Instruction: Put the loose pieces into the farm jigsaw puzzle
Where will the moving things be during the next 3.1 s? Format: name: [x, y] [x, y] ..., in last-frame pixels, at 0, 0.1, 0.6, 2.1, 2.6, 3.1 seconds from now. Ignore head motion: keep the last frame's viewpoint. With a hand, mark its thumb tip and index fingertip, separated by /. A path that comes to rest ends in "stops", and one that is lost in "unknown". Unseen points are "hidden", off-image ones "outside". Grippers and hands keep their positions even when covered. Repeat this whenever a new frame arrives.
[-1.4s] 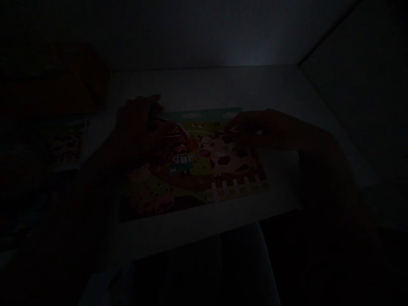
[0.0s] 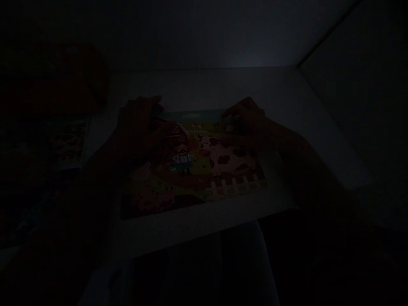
farm jigsaw puzzle: [193, 159] [193, 159] [193, 159] [221, 137] [267, 95] [265, 96]
left hand: [171, 129]/[158, 98] [172, 129]/[159, 98] [168, 123]/[163, 101] [140, 200]/[114, 165] [132, 205]/[114, 164] [136, 209]/[102, 168]
right hand: [221, 145]/[221, 119] [218, 144]/[220, 117] [234, 111]/[229, 97] [204, 153]/[214, 124] [252, 104]/[257, 85] [251, 105]/[257, 86]

